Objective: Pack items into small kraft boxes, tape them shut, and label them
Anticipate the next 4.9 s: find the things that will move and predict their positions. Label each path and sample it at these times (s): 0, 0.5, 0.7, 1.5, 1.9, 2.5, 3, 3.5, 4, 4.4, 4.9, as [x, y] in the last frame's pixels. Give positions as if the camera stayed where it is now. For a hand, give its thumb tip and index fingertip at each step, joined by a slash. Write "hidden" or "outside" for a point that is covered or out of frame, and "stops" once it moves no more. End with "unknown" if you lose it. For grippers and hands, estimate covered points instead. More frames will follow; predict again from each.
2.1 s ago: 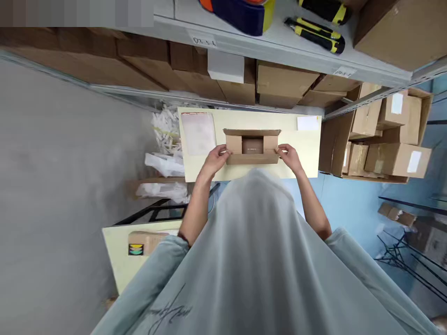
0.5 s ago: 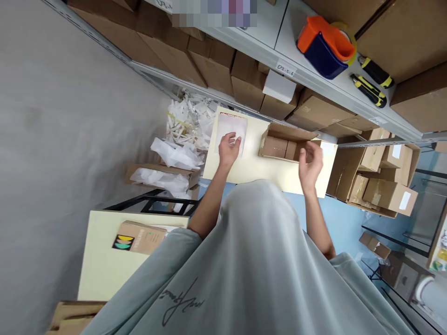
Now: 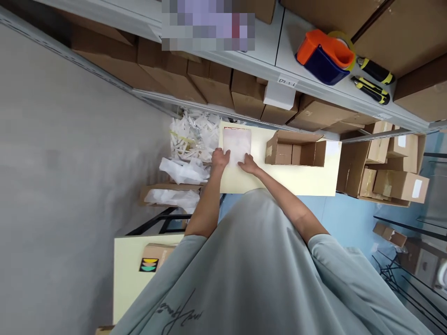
small kraft cardboard box: [295, 150] [295, 150] [295, 150] [295, 150] [295, 150] [295, 150] [296, 149] [294, 150] [289, 153] [289, 153] [286, 148]
flat item in white wrapping: [237, 146] [239, 147] [236, 140] [337, 149] [317, 154] [303, 159] [317, 154] [317, 154] hidden hidden hidden
left hand: [230, 152]/[226, 150] [235, 148]/[228, 150] [225, 146]/[216, 146] [322, 145]/[316, 140] [303, 147]/[300, 143] [287, 154]/[287, 153] [288, 165]/[277, 144] [290, 147]/[285, 129] [277, 152]/[277, 151] [277, 151]/[278, 151] [329, 77]/[331, 77]

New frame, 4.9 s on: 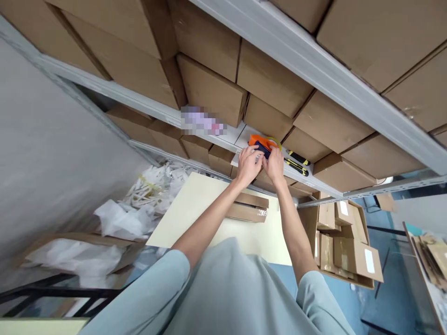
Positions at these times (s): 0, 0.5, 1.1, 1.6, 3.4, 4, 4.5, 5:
orange and blue tape dispenser: [263, 146] [265, 143] [256, 194] [253, 213] [267, 241] [266, 241] [271, 245] [271, 251]
left hand: [261, 156]/[265, 156] [257, 160]/[262, 157] [240, 213]/[241, 207] [229, 207]/[234, 197] unknown
right hand: [266, 155]/[269, 147] [265, 152]/[269, 144] [243, 207]/[248, 200] [240, 228]/[245, 218] [263, 247]/[264, 241] [262, 247]/[263, 244] [268, 251]/[268, 246] [263, 258]/[261, 256]

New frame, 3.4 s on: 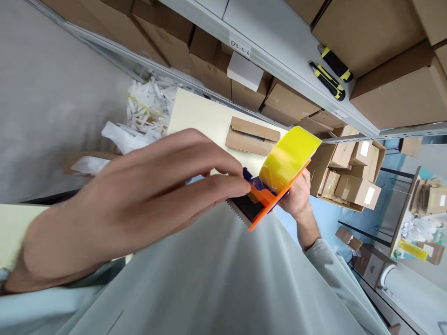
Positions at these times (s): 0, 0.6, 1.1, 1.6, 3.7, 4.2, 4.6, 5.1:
orange and blue tape dispenser: [274, 179] [271, 177] [275, 184] [274, 190] [261, 171] [264, 142] [261, 142] [259, 143]
right hand: [270, 186]/[270, 180] [268, 185]/[269, 181] [274, 190]/[274, 183] [269, 195]/[267, 192] [263, 182]/[266, 173] [260, 144]/[266, 144] [251, 142]/[260, 142] [250, 144]/[260, 143]

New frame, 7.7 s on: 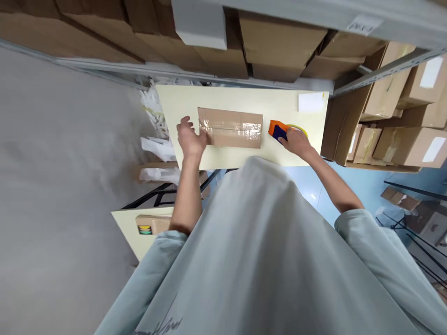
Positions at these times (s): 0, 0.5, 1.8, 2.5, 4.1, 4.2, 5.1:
small kraft cardboard box: [230, 128] [189, 134] [223, 123] [223, 125] [214, 125] [218, 124] [222, 129]
orange and blue tape dispenser: [284, 131] outside outside stops
left hand: [207, 124]/[196, 113] [201, 1]/outside [199, 121]/[200, 110] [197, 118]/[203, 99] unknown
right hand: [280, 138]/[284, 135] outside [248, 134]/[257, 120] [247, 135]/[256, 119] [251, 125]/[250, 121] [248, 123]/[248, 118] [251, 130]/[251, 113]

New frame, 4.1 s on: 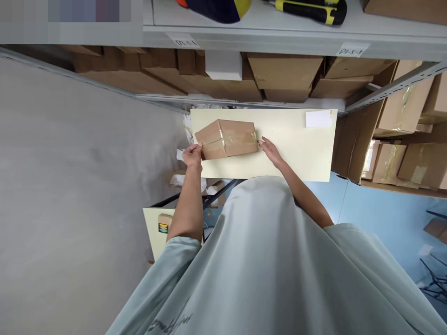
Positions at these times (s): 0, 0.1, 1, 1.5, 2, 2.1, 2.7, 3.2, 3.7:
small kraft cardboard box: [226, 139] [230, 138] [233, 142] [237, 140] stops
orange and blue tape dispenser: [218, 8] [218, 8] [218, 8] outside outside outside [264, 151] [279, 171] [296, 191]
right hand: [259, 139]/[260, 136] [256, 137]/[258, 133] [257, 143]/[259, 129] outside [181, 3]/outside [169, 42]/[194, 28] [259, 168]/[256, 163] [278, 197]/[278, 184] [297, 204]/[294, 195]

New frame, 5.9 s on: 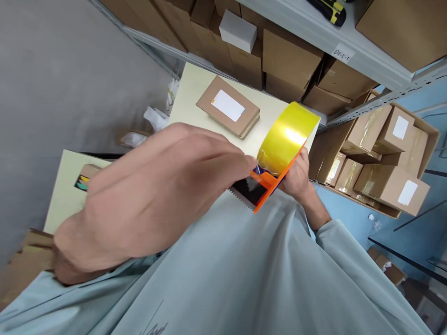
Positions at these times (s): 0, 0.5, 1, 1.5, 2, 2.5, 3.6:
orange and blue tape dispenser: [275, 158] [283, 157] [268, 162] [269, 153] [265, 143] [264, 140] [264, 150]
right hand: [264, 170]/[267, 161] [263, 166]/[265, 160] [254, 175]/[254, 164] [267, 165]/[271, 160] [263, 153]/[269, 149] [261, 150]/[268, 147] [260, 158]/[263, 155]

